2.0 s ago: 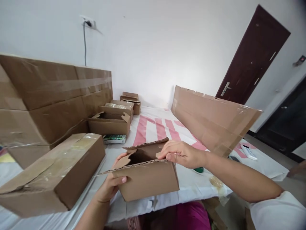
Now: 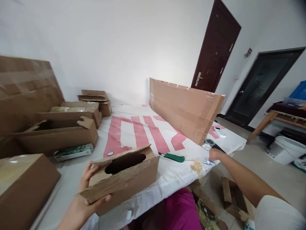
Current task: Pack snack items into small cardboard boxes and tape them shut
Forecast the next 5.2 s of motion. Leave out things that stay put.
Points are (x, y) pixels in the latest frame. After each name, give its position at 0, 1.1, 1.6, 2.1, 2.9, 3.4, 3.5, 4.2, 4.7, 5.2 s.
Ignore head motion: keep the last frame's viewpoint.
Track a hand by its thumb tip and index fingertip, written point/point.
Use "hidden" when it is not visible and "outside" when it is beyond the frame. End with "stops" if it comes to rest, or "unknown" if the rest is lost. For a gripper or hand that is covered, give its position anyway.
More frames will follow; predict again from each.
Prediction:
small cardboard box: (124, 177) (128, 175) (126, 177) (126, 174) (126, 174) (128, 173) (127, 173) (129, 172) (130, 175) (128, 174)
left hand: (112, 188)/(100, 166) (81, 193)/(96, 182) (96, 191)/(109, 179) (92, 188)/(107, 186) (105, 185)/(106, 170) (108, 185)/(105, 170) (108, 186)/(105, 170) (107, 186)/(105, 171) (109, 196)/(91, 167) (115, 196)/(99, 167)
right hand: (203, 149)/(204, 147) (135, 167)/(131, 165) (133, 178)/(129, 171) (143, 160)/(139, 160) (143, 160)/(135, 156) (143, 159)/(135, 159) (144, 158)/(135, 159) (147, 151)/(144, 152) (126, 185)/(124, 182) (99, 197)/(88, 182)

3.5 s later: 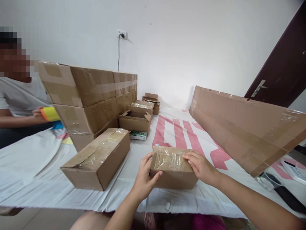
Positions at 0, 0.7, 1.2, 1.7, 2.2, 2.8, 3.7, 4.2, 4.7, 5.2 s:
small cardboard box: (173, 167) (174, 167) (176, 170) (174, 168) (184, 171) (179, 167) (150, 147) stops
white snack packet: (170, 169) (170, 169) (170, 169) (172, 170) (173, 170) (180, 156) (199, 182) (195, 166) (186, 145) (187, 147)
left hand: (160, 170)/(160, 157) (160, 170)/(159, 157) (162, 179)/(151, 150) (164, 182)/(153, 152) (164, 194)/(156, 152) (164, 185)/(154, 150) (177, 200)/(177, 170) (188, 167)/(186, 165) (182, 147)/(179, 144) (176, 182)/(177, 165)
right hand: (190, 160)/(181, 157) (194, 155)/(189, 154) (175, 177)/(172, 173) (158, 175)/(151, 161) (175, 176)/(173, 170) (186, 144)/(183, 149) (202, 172)/(198, 164) (212, 182)/(209, 167) (193, 148)/(192, 147) (194, 152)/(191, 149)

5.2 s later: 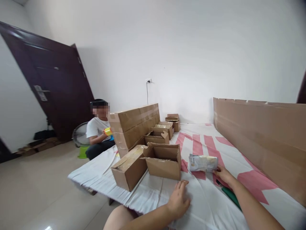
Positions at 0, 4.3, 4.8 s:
small cardboard box: (163, 162) (149, 149) (150, 146)
white snack packet: (203, 164) (153, 164) (151, 158)
left hand: (187, 200)/(188, 182) (147, 166)/(135, 154) (148, 156)/(136, 148)
right hand: (211, 170)/(209, 167) (161, 167)/(163, 162) (159, 166)/(162, 157)

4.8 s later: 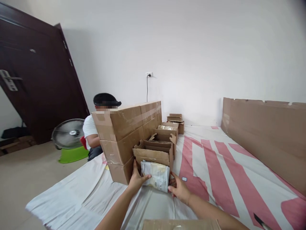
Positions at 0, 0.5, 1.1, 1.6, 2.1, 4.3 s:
small cardboard box: (181, 226) (181, 226) outside outside outside outside
green utility knife: (263, 224) (263, 224) (263, 224) outside outside outside
white snack packet: (155, 176) (156, 169) stops
left hand: (150, 172)/(134, 159) (147, 181)/(141, 176) outside outside outside outside/(197, 225)
right hand: (167, 188)/(169, 172) (185, 191)/(184, 189) outside outside outside unknown

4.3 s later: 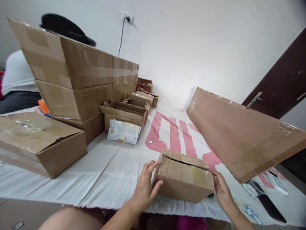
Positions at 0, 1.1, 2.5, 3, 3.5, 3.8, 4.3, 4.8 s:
small cardboard box: (184, 176) (181, 191) (180, 180) (177, 175) (172, 172) (176, 175) (176, 171) (187, 182)
scrap of clear tape: hidden hidden (178, 161) (183, 163) (218, 168) (227, 203) hidden hidden
left hand: (159, 179)/(158, 163) (158, 182)/(155, 154) (157, 168)/(159, 167) (157, 163)/(159, 164) (152, 161)/(153, 160) (156, 164)/(157, 162) (149, 163)/(152, 153) (168, 203)/(178, 195)

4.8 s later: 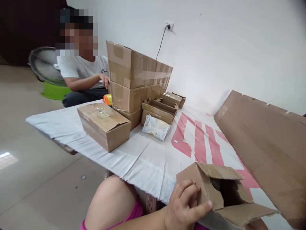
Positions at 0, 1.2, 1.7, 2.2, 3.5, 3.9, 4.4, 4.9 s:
small cardboard box: (218, 194) (194, 170) (194, 170) hidden (211, 188) (209, 188) (195, 167) (154, 136)
colorful printed snack packet: (218, 186) (218, 186) (218, 186) (218, 186) hidden (216, 187) (264, 168) (206, 193)
small blue-edged label sticker: hidden (234, 188) (236, 188) outside hidden hidden hidden hidden
left hand: (196, 207)/(211, 203) (178, 160)/(174, 150) (180, 161)/(175, 150) unknown
right hand: (235, 207)/(233, 202) (235, 191)/(234, 188) (241, 189)/(243, 190) outside unknown

